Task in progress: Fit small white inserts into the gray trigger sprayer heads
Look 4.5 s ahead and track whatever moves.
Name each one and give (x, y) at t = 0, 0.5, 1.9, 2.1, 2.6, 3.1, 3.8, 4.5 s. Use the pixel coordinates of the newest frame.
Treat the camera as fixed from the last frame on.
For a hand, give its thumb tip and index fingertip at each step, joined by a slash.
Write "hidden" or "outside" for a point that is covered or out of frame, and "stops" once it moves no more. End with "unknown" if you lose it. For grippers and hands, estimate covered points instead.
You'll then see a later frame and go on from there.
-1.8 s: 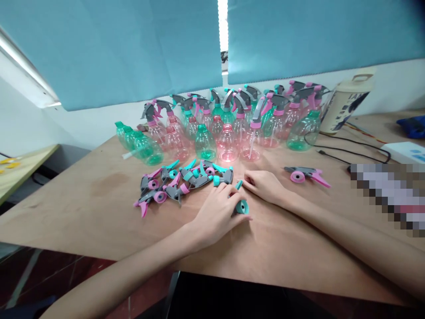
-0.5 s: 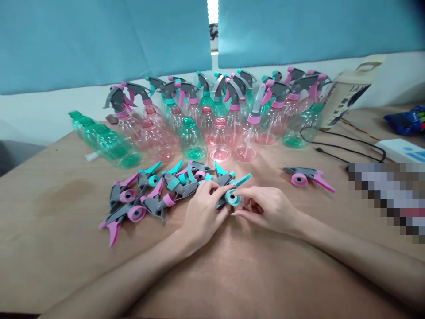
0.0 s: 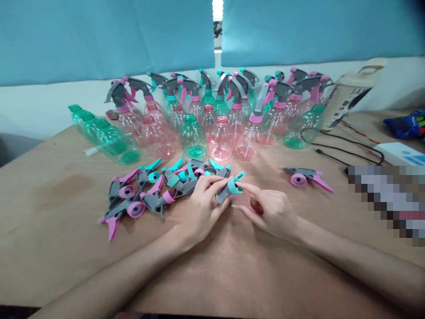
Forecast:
gray and teal trigger sprayer head: (229, 189) (231, 190) (237, 198) (238, 198) (239, 199) (240, 200) (239, 202) (234, 195)
left hand: (228, 196)/(233, 182) (232, 199)/(237, 183) (238, 207)/(249, 188) (237, 206)/(248, 185) (238, 207)/(248, 184) (238, 206)/(249, 184) (239, 210)/(250, 184) (237, 204)/(239, 180)
right hand: (239, 206)/(238, 185) (239, 224)/(237, 187) (241, 211)/(243, 213) (240, 210)/(240, 198) (242, 211)/(241, 202) (244, 210)/(242, 206) (247, 212)/(241, 206) (245, 205)/(241, 191)

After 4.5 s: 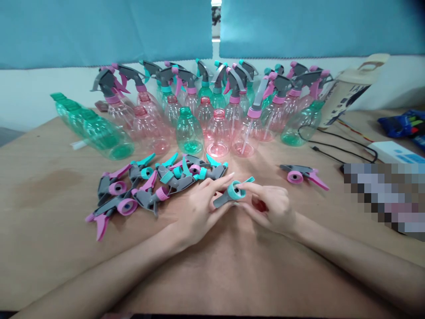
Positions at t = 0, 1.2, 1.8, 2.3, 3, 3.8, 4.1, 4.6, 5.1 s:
gray and teal trigger sprayer head: (230, 193) (232, 195) (233, 195) (226, 193) (233, 201) (236, 201) (235, 202) (238, 201) (239, 201)
small white ring insert: (237, 191) (239, 194) (240, 194) (233, 188) (241, 201) stops
left hand: (233, 202)/(236, 178) (231, 202)/(240, 183) (233, 203)/(240, 186) (227, 200)/(232, 183) (233, 208)/(241, 193) (233, 205)/(243, 194) (231, 204)/(243, 195) (231, 204)/(243, 196) (234, 204)/(246, 197)
right hand: (241, 203)/(237, 189) (240, 209)/(240, 192) (240, 210)/(241, 194) (233, 220)/(233, 188) (241, 214)/(239, 196) (244, 211)/(244, 202) (244, 211)/(242, 201) (245, 211)/(244, 198) (242, 213)/(242, 212)

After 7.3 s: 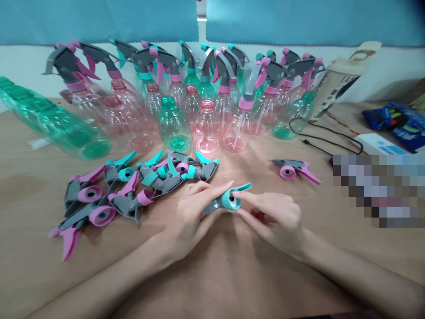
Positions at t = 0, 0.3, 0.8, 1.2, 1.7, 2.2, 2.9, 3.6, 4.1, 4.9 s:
gray and teal trigger sprayer head: (225, 200) (230, 206) (232, 208) (233, 210) (236, 214) (231, 208) (226, 206) (227, 207) (227, 207) (232, 216)
small white ring insert: (232, 199) (235, 208) (237, 211) (238, 213) (246, 213) (254, 213) (252, 193) (256, 197) (245, 204) (251, 205)
left hand: (223, 206)/(234, 186) (227, 212)/(243, 190) (227, 214)/(245, 192) (227, 214)/(245, 195) (229, 213)/(247, 203) (229, 214)/(242, 197) (237, 220)/(233, 197) (237, 224)/(234, 199) (238, 223)/(235, 198) (241, 227)/(248, 201)
right hand: (240, 207)/(233, 197) (238, 217)/(230, 206) (240, 220)/(238, 211) (239, 222)/(238, 214) (237, 227)/(239, 221) (237, 224)/(245, 221) (253, 193)/(245, 214) (252, 203)/(237, 203) (244, 213)/(246, 201) (245, 222)/(253, 235)

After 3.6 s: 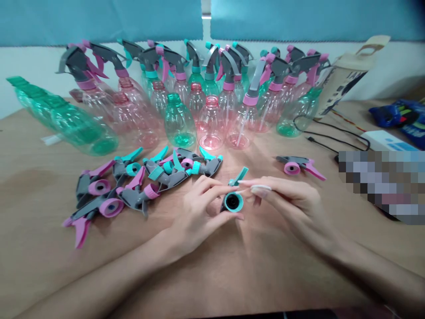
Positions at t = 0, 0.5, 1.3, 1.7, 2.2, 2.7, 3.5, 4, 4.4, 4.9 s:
gray and teal trigger sprayer head: (231, 200) (231, 200) (237, 208) (235, 206) (237, 206) (236, 206) (233, 204) (235, 204) (234, 203) (228, 203)
small white ring insert: (260, 189) (250, 196) (255, 198) (249, 204) (239, 209) (239, 208) (236, 206) stops
left hand: (240, 217)/(238, 193) (241, 216)/(238, 191) (245, 219)/(252, 193) (245, 219)/(247, 197) (247, 222)/(241, 194) (247, 223)/(240, 193) (244, 219)/(239, 199) (248, 223)/(241, 199) (247, 218)/(242, 197) (242, 215)/(239, 197)
right hand: (256, 195)/(241, 195) (248, 204)/(250, 194) (249, 214)/(257, 227) (249, 204)/(248, 210) (240, 207)/(247, 213) (253, 207)/(250, 210) (247, 204)/(240, 198) (252, 204)/(247, 201) (249, 206)/(249, 204) (242, 203)/(240, 200)

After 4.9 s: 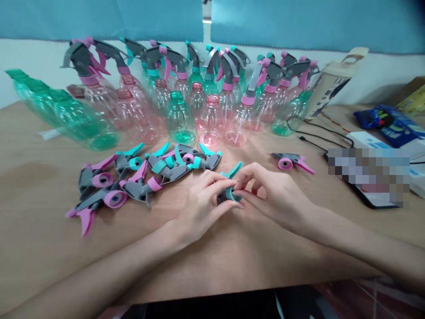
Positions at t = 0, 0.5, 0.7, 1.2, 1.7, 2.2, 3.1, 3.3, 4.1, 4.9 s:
gray and teal trigger sprayer head: (228, 193) (230, 191) (233, 190) (250, 189) (322, 183) (311, 179) stops
gray and teal trigger sprayer head: (210, 162) (210, 162) (210, 162) (210, 162) (210, 162) (210, 159) (209, 200) (214, 205) (212, 186) (212, 193)
small white ring insert: (236, 193) (236, 193) (236, 192) (252, 192) hidden hidden hidden hidden hidden hidden
small white ring insert: hidden hidden hidden hidden hidden hidden (213, 201) (217, 206) (218, 179) (221, 186)
left hand: (242, 203)/(239, 187) (231, 199)/(235, 190) (238, 201)/(241, 185) (262, 205)/(260, 185) (318, 178)/(307, 169) (220, 159)/(220, 156) (213, 209)/(217, 188) (215, 222)/(225, 202) (221, 188)/(217, 173) (223, 193)/(220, 180)
right hand: (242, 192)/(240, 189) (239, 197)/(232, 198) (247, 192)/(241, 191) (304, 211)/(297, 204) (374, 201)/(369, 194) (294, 198)/(300, 167) (216, 221)/(206, 207) (222, 213)/(211, 205) (241, 184)/(240, 177) (222, 226)/(225, 189)

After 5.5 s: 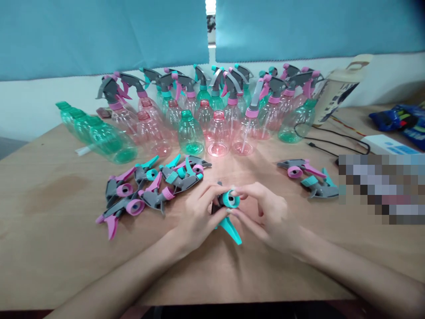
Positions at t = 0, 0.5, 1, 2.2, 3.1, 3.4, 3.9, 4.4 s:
gray and teal trigger sprayer head: (226, 204) (229, 206) (224, 201) (229, 208) (222, 197) (226, 202) (226, 203) (232, 211)
small white ring insert: (232, 198) (234, 202) (229, 197) (236, 203) (249, 196) (249, 191) (256, 189) (252, 205)
left hand: (232, 203)/(233, 191) (232, 206)/(235, 194) (229, 203)/(231, 190) (234, 207)/(235, 197) (231, 202)/(230, 190) (234, 205)/(234, 193) (234, 205)/(232, 192) (242, 218)/(241, 199)
right hand: (236, 217)/(233, 195) (236, 217)/(235, 201) (233, 219)/(235, 195) (234, 223)/(231, 199) (249, 192)/(248, 201) (245, 197)/(256, 196) (252, 182)/(243, 189) (245, 203)/(259, 216)

